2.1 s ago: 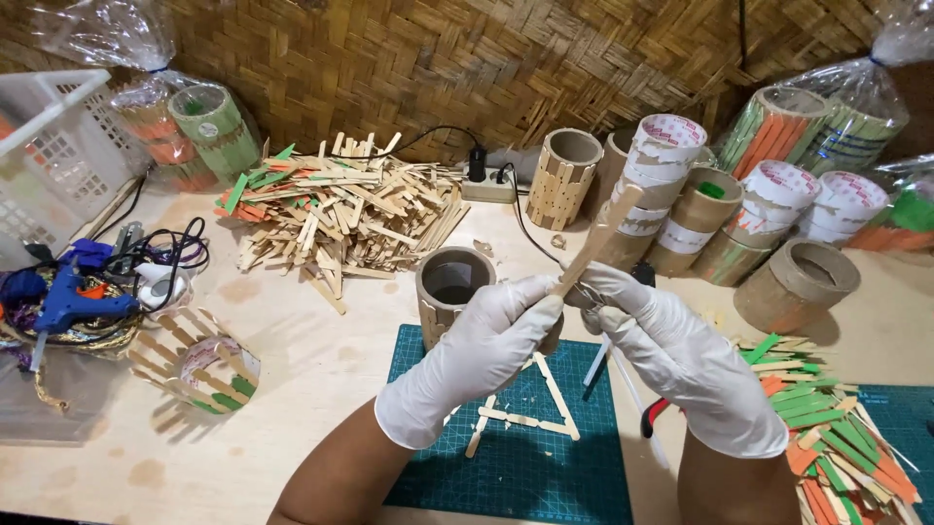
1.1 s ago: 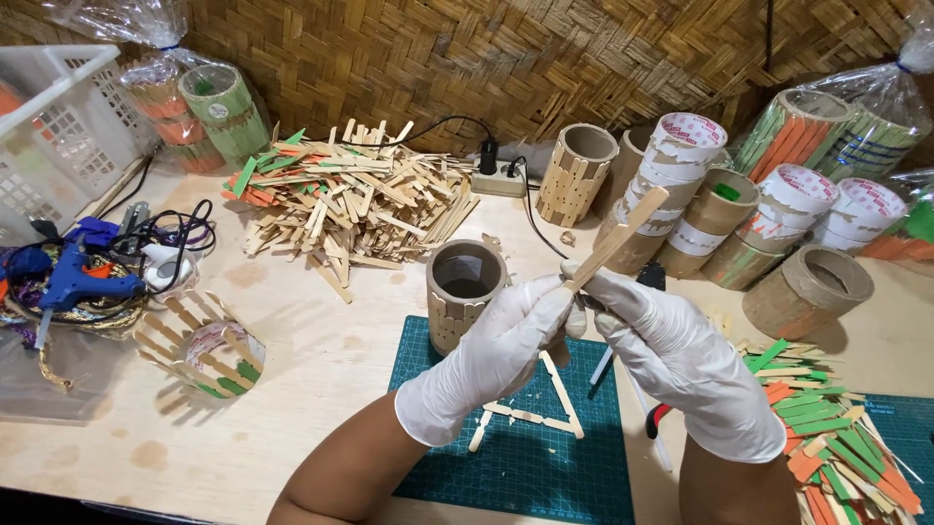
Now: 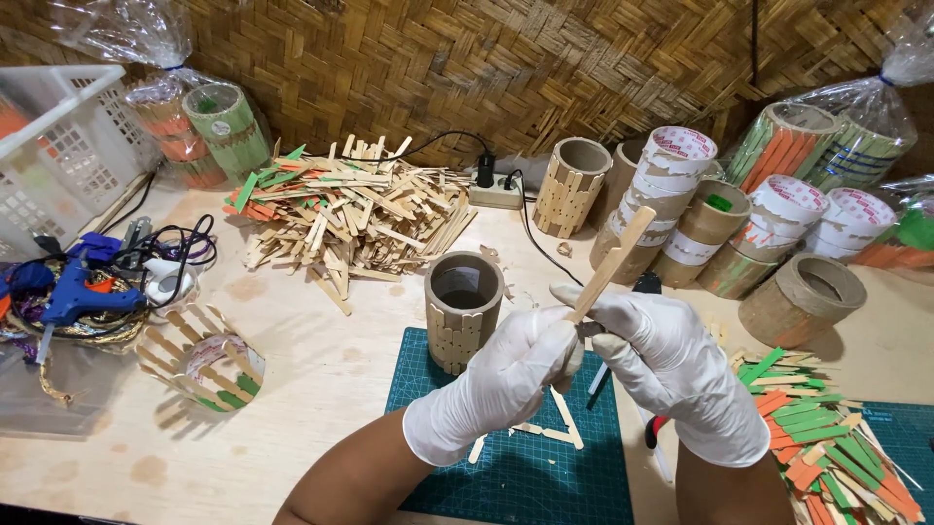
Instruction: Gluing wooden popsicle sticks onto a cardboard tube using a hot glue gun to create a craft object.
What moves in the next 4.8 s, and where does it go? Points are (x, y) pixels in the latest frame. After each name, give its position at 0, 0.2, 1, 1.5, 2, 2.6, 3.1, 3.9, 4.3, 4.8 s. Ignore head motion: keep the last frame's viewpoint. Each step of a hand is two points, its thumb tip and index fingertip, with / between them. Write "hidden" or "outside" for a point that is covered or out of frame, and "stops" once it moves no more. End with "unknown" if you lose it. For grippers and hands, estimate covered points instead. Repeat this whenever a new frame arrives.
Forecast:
notched wooden popsicle stick: (606, 271) (606, 272) (608, 279) (601, 275) (609, 270) (614, 275) (610, 277) (614, 278) (605, 274) (626, 290)
small metal nail clipper: (590, 330) (589, 331) (599, 332) (600, 331) (600, 324) (604, 327) (604, 327) (604, 331) (602, 326) (611, 339)
left hand: (575, 322)/(569, 370) (571, 320)/(571, 365) (580, 326)/(571, 376) (579, 332)/(567, 380) (589, 323)/(572, 374) (597, 333)/(560, 384) (591, 328)/(574, 380) (593, 334)/(573, 378) (591, 340)/(562, 380) (599, 339)/(577, 382)
right hand: (593, 337)/(564, 302) (599, 342)/(569, 301) (609, 346)/(567, 299) (609, 340)/(562, 297) (609, 335)/(570, 299) (618, 337)/(572, 302) (615, 340)/(569, 305) (612, 338)/(574, 309) (610, 336)/(568, 310) (624, 346)/(575, 314)

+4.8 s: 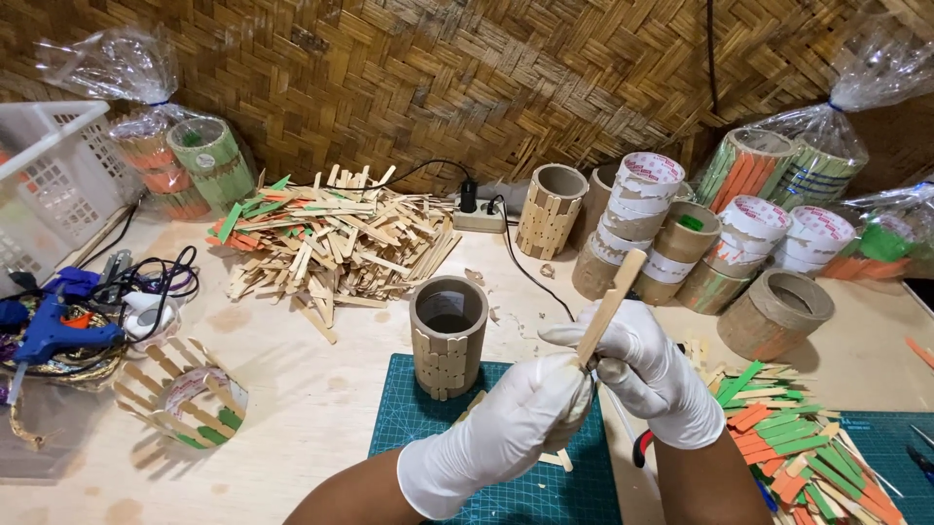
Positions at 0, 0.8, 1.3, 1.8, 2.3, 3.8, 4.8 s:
notched wooden popsicle stick: (606, 314) (583, 296) (590, 302) (591, 306) (583, 302) (577, 292) (558, 272)
small metal nail clipper: (593, 363) (568, 340) (570, 345) (569, 356) (565, 350) (558, 337) (551, 311)
left hand: (582, 363)/(562, 407) (553, 344)/(536, 381) (556, 347)/(538, 388) (558, 354)/(533, 397) (556, 344)/(531, 393) (550, 348)/(511, 365) (552, 317)/(507, 333)
right hand: (605, 369)/(557, 339) (580, 349)/(569, 335) (584, 352)/(571, 341) (579, 361)/(563, 341) (573, 356)/(560, 334) (564, 337)/(549, 326) (554, 317)/(537, 301)

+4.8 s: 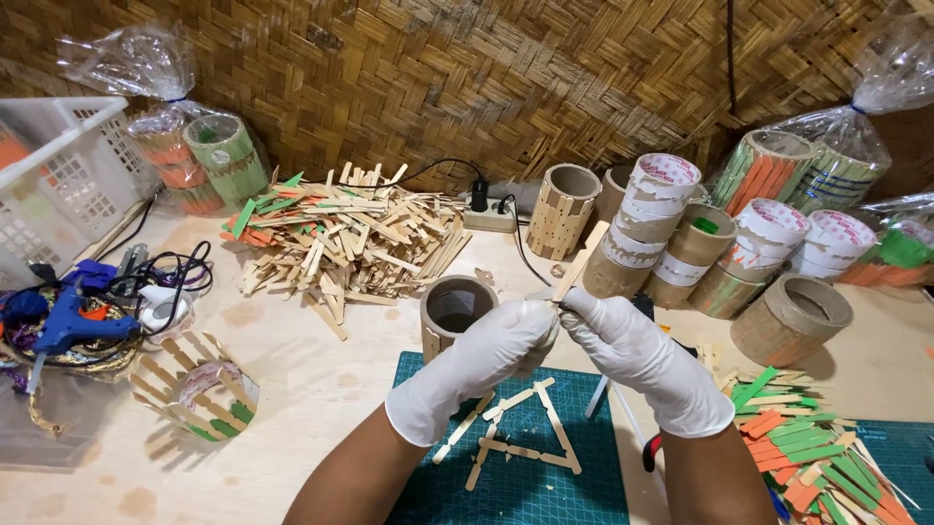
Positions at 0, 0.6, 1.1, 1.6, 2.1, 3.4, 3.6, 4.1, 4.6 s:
notched wooden popsicle stick: (575, 270) (579, 264) (575, 253) (596, 322) (569, 316) (572, 329) (571, 329) (567, 330) (574, 332)
small metal nail clipper: (565, 309) (577, 309) (587, 307) (643, 315) (597, 320) stops
left hand: (568, 315)/(522, 330) (556, 308)/(566, 314) (558, 303)/(573, 334) (589, 345)/(585, 362) (576, 316)/(602, 327) (572, 320)/(590, 343) (574, 317)/(589, 342) (578, 319)/(582, 355) (582, 325)/(585, 365)
right hand: (568, 315)/(551, 299) (573, 318)/(545, 290) (577, 312)/(549, 291) (600, 306)/(611, 312) (604, 328)/(575, 298) (599, 320)/(585, 323) (598, 318)/(582, 317) (588, 325)/(567, 305) (604, 335)/(569, 306)

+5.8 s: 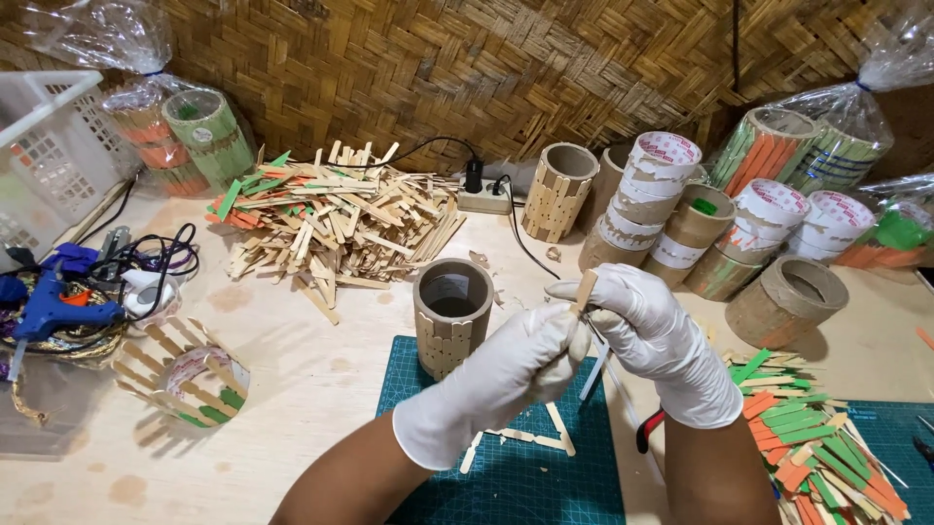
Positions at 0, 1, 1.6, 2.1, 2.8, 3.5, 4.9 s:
notched wooden popsicle stick: (574, 321) (554, 301) (550, 302) (558, 307) (557, 306) (552, 313) (542, 282)
small metal nail clipper: (590, 312) (581, 292) (580, 298) (581, 300) (577, 301) (575, 305) (608, 271)
left hand: (581, 318)/(577, 350) (558, 305)/(554, 326) (556, 295)/(562, 318) (564, 301)/(567, 342) (563, 300)/(565, 339) (562, 305)/(562, 343) (553, 273)/(577, 283)
right hand: (602, 322)/(559, 291) (609, 302)/(572, 289) (589, 293)/(573, 295) (585, 287)/(574, 292) (572, 294)/(555, 283) (568, 302)/(546, 280) (607, 284)/(577, 252)

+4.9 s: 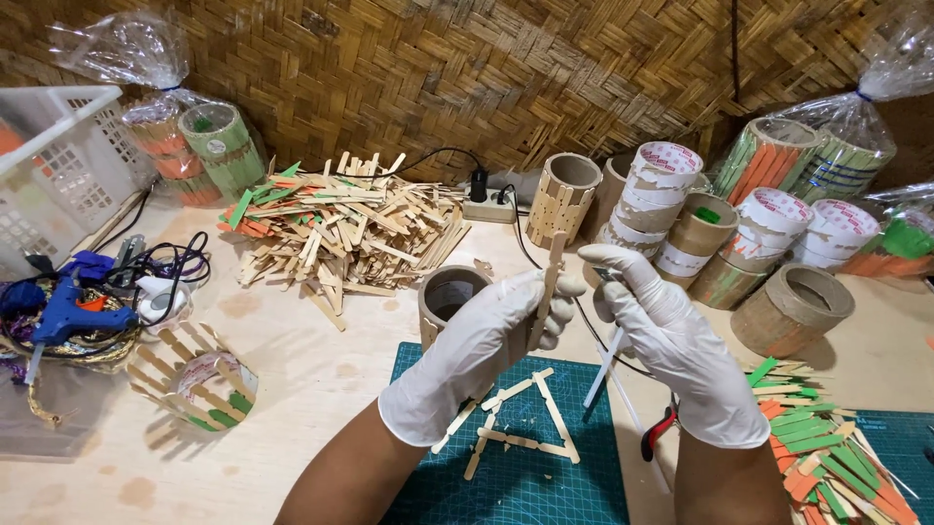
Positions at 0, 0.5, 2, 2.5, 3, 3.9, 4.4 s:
notched wooden popsicle stick: (546, 289) (563, 320) (525, 407) stops
small metal nail clipper: (610, 277) (645, 289) (577, 382) (567, 482) hidden hidden hidden
black hot glue gun: hidden hidden (647, 319) (647, 319) (647, 319) (646, 324) (686, 294)
left hand: (556, 279)/(579, 288) (581, 314)/(595, 314) (432, 339)/(417, 299) (405, 342)/(413, 326) unknown
right hand: (609, 290)/(579, 259) (601, 293)/(597, 269) (581, 401)/(568, 378) (579, 487)/(562, 453) (755, 409)/(735, 380) (646, 361)/(660, 306) (697, 331)/(682, 297)

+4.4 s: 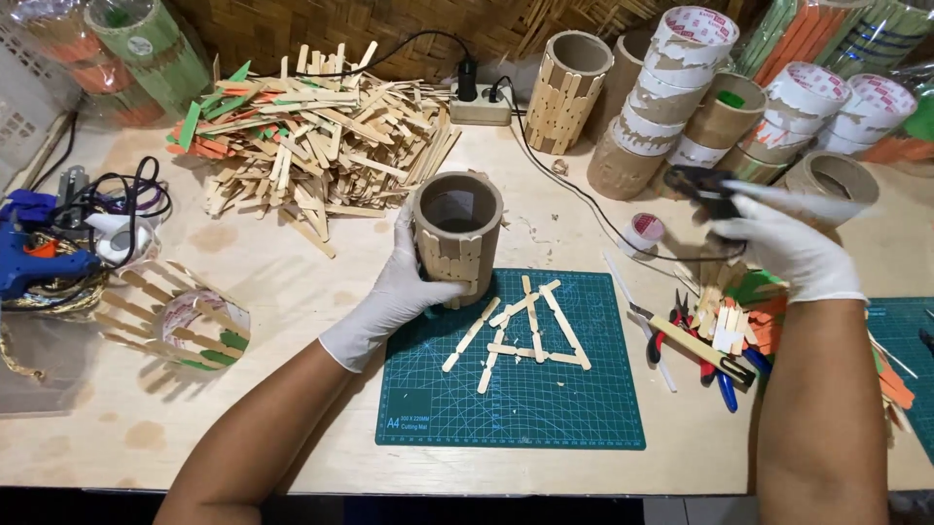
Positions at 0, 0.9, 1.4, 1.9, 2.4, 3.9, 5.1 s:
cardboard tube partly covered with sticks: (457, 238) (474, 228) (469, 228) (469, 231) (466, 229) (473, 232) (467, 227)
black hot glue gun: (703, 190) (551, 254) (568, 241) (563, 251) (557, 267) (551, 273) (546, 271)
left hand: (473, 286)/(419, 190) (486, 271)/(445, 193) (484, 264)/(444, 193) (480, 263)/(437, 194) (479, 262)/(433, 196) (478, 285)/(433, 196) (480, 277)/(428, 197)
right hand: (711, 229)/(695, 194) (528, 267)/(519, 251) (568, 263)/(548, 239) (576, 273)/(529, 243) (561, 282)/(544, 249) (547, 284)/(538, 270) (545, 285)/(542, 271)

